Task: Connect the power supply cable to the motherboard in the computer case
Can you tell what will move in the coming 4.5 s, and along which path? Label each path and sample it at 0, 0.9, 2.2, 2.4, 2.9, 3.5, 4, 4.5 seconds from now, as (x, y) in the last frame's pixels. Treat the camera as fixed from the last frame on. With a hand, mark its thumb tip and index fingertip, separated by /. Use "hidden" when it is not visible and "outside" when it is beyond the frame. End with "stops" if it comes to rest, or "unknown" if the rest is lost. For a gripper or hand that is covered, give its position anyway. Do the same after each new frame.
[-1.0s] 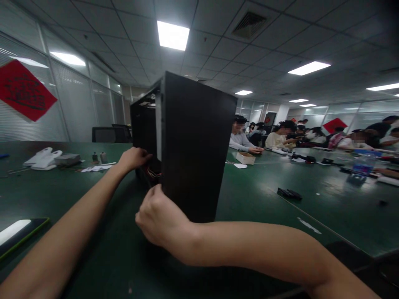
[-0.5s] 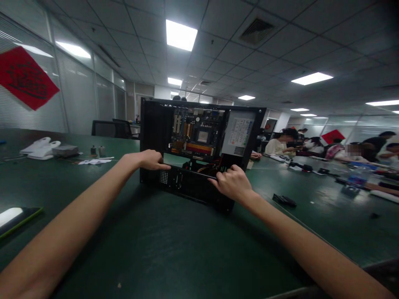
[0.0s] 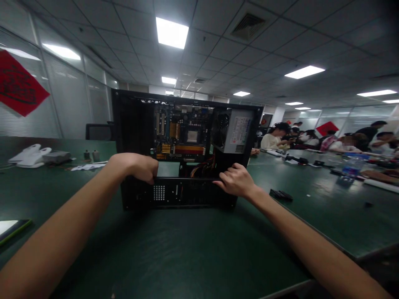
black computer case: (186, 151) (178, 155) stops
multicolored power supply cable bundle: (201, 169) (182, 161) (206, 156) (208, 155) (209, 154) (206, 155) (198, 150) (187, 164)
left hand: (150, 183)/(150, 186) (176, 165)/(181, 157) (199, 140)/(205, 133) (201, 140)/(206, 134) (204, 137)/(209, 133) (201, 138)/(207, 134) (193, 136)/(194, 130) (187, 152)/(191, 152)
right hand: (214, 179)/(223, 180) (177, 148)/(176, 141) (200, 111)/(198, 130) (203, 108)/(197, 129) (203, 107)/(200, 127) (204, 108)/(195, 124) (203, 138)/(192, 131) (198, 151)/(194, 152)

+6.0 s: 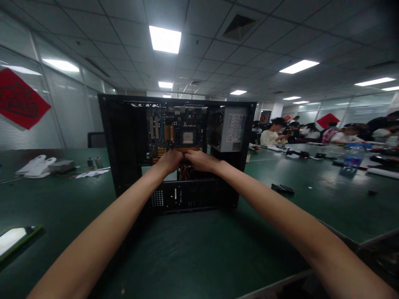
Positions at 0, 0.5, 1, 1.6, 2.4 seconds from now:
right hand: (190, 162)/(186, 161) (190, 163)/(184, 161) (189, 162)/(188, 160) (190, 162)/(189, 161) (220, 180)/(214, 176)

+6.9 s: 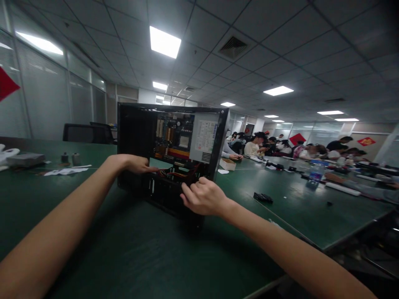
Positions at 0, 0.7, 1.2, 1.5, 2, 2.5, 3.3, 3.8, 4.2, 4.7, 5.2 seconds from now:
black computer case: (170, 159) (176, 153) (177, 155) (177, 155) (178, 155) (177, 156) (180, 159) stops
multicolored power supply cable bundle: (178, 174) (178, 174) (178, 174) (178, 174) (178, 174) (178, 174) (186, 162) (211, 163) (215, 157) (222, 157) (228, 166)
left hand: (160, 171)/(144, 177) (159, 182)/(158, 184) (162, 182)/(160, 182) (163, 183)/(165, 179) (161, 182)/(165, 179) (160, 185)/(163, 183) (173, 171)/(172, 172) (185, 176)/(189, 157) (188, 164)/(195, 148) (191, 160)/(197, 141) (192, 163)/(201, 144)
right hand: (181, 196)/(183, 185) (268, 234)/(245, 244) unknown

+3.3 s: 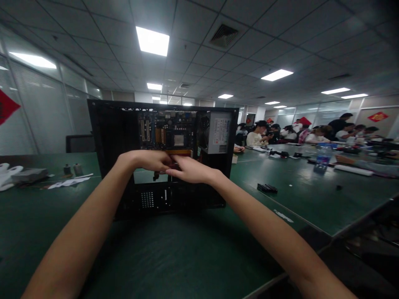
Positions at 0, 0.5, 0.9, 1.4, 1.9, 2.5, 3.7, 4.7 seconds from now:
multicolored power supply cable bundle: (174, 164) (178, 167) (178, 160) (183, 160) (193, 168) (193, 165) (193, 157) (178, 149)
left hand: (169, 172)/(169, 174) (177, 177)/(182, 157) (179, 165)/(186, 147) (182, 160)/(187, 140) (183, 163)/(191, 143) (180, 155)/(185, 136) (183, 145)/(186, 122) (174, 131)/(173, 126)
right hand: (166, 173)/(167, 162) (180, 158)/(186, 161) (185, 157)/(191, 159) (185, 158)/(187, 160) (180, 156)/(190, 161) (173, 149)/(182, 156) (178, 142)/(181, 143) (188, 128)/(177, 118)

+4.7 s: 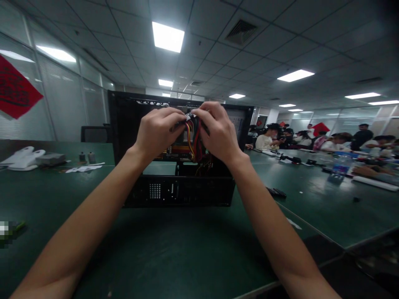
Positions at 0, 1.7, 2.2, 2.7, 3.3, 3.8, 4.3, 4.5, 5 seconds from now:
multicolored power supply cable bundle: (193, 139) (185, 164) stops
left hand: (186, 124)/(185, 119) (180, 159)/(179, 161) (180, 159)/(181, 161) unknown
right hand: (200, 122)/(190, 111) (193, 165)/(192, 164) (190, 160)/(187, 160) (190, 158)/(187, 158) (189, 159)/(187, 158) (189, 159)/(188, 158) (190, 159)/(189, 159) (190, 159)/(189, 159) (194, 160)/(190, 161)

